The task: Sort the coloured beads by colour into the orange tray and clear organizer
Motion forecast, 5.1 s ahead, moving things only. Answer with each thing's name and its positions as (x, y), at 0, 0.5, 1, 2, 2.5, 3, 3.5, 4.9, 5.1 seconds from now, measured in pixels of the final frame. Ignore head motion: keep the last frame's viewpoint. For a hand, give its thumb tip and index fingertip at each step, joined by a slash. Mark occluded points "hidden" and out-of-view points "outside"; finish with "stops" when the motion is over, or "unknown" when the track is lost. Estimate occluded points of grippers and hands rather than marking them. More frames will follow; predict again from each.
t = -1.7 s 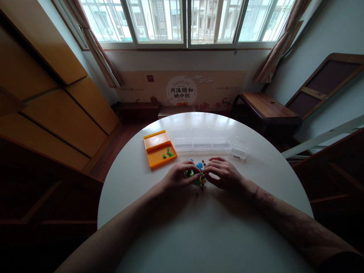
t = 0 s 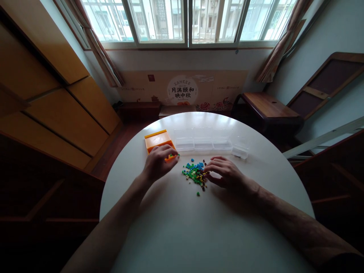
small green bead: hidden hidden (184, 172) (196, 170) (202, 174) (202, 174) (202, 173) hidden hidden
left hand: (178, 157)/(177, 157) (166, 152)/(165, 153) (183, 172)/(184, 171) (197, 173)/(199, 172) (202, 177)/(202, 176) (202, 177)/(202, 175) (201, 177)/(201, 175) (181, 163)/(181, 163) (188, 176)/(189, 174)

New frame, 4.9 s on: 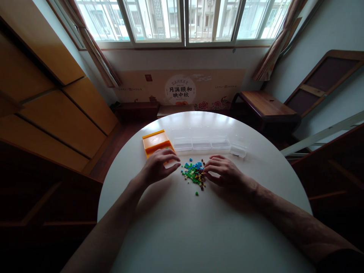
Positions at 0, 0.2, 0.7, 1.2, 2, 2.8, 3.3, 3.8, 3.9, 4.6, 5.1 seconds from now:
small green bead: hidden hidden (186, 173) (187, 173) (191, 169) (201, 173) (201, 173) (200, 173) (200, 174) (190, 167) (167, 153)
left hand: (180, 164)/(180, 163) (187, 176)/(188, 174) (186, 175)/(188, 176) (186, 177)/(189, 176) (192, 171)/(192, 170) (200, 177)/(200, 175) (201, 177)/(201, 175) (201, 177)/(200, 175) (201, 177)/(200, 176) (192, 167)/(190, 167) (167, 154)/(165, 154)

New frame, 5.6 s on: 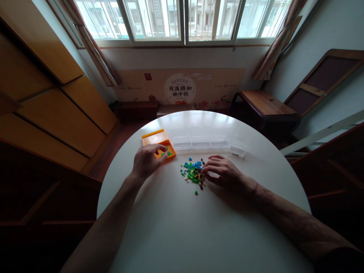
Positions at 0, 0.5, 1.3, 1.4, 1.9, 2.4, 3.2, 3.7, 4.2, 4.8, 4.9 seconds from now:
small green bead: hidden hidden (189, 173) (190, 171) (199, 171) (200, 172) (163, 151) hidden hidden hidden hidden
small green bead: hidden hidden hidden hidden hidden hidden hidden hidden (183, 173) (191, 167) (195, 169)
left hand: (168, 153)/(166, 152) (190, 181)/(190, 177) (190, 175)/(188, 175) (190, 173)/(189, 173) (197, 174)/(197, 173) (198, 174)/(198, 173) (163, 152)/(161, 153) (167, 152)/(166, 153) (181, 175)/(183, 174) (192, 169)/(191, 170) (195, 171)/(194, 173)

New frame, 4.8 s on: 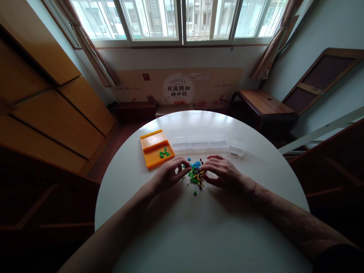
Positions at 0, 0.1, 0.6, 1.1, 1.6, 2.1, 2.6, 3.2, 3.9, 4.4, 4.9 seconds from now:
small green bead: (190, 168) (194, 169) (198, 171) (199, 173) (199, 173) (198, 173) (171, 153) hidden hidden hidden hidden
small green bead: hidden hidden hidden hidden hidden hidden hidden (183, 181) (184, 180) (186, 167) (198, 173)
left hand: (191, 169)/(190, 171) (194, 172)/(193, 173) (199, 173)/(198, 175) (199, 176)/(199, 175) (199, 177)/(200, 176) (199, 176)/(198, 176) (171, 154)/(170, 155) (161, 152)/(160, 153) (184, 182)/(183, 181) (186, 169)/(186, 170) (200, 175)/(196, 173)

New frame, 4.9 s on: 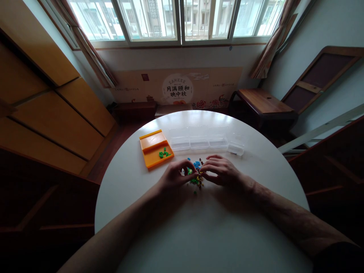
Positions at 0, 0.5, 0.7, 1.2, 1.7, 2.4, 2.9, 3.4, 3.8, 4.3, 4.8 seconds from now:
small green bead: (197, 173) (199, 174) (199, 174) (198, 173) (175, 157) hidden hidden hidden hidden hidden hidden
small green bead: hidden hidden hidden hidden hidden hidden (183, 164) (198, 171) (199, 170) (199, 172) (164, 152)
left hand: (199, 175)/(196, 173) (201, 176)/(197, 175) (200, 177)/(199, 175) (200, 177)/(200, 175) (175, 157)/(175, 158) (179, 166)/(179, 164) (183, 165)/(182, 167) (198, 172)/(197, 174) (199, 174)/(199, 174) (200, 175)/(200, 175) (163, 152)/(162, 153)

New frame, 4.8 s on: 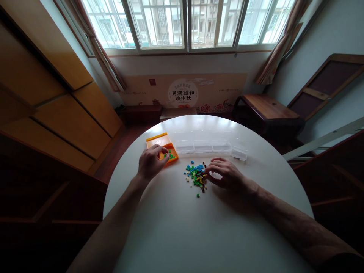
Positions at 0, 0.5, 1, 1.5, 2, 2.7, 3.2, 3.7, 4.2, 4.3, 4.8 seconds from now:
small green bead: hidden hidden hidden (186, 168) (186, 164) (201, 174) (201, 175) (200, 173) (165, 152) hidden hidden
left hand: (168, 154)/(167, 154) (166, 154)/(166, 154) (186, 169)/(187, 169) (187, 168)/(186, 170) (186, 165)/(186, 166) (202, 176)/(197, 171) (204, 178)/(201, 177) (200, 175)/(199, 175) (165, 153)/(165, 151) (169, 154)/(169, 153) (189, 170)/(188, 169)

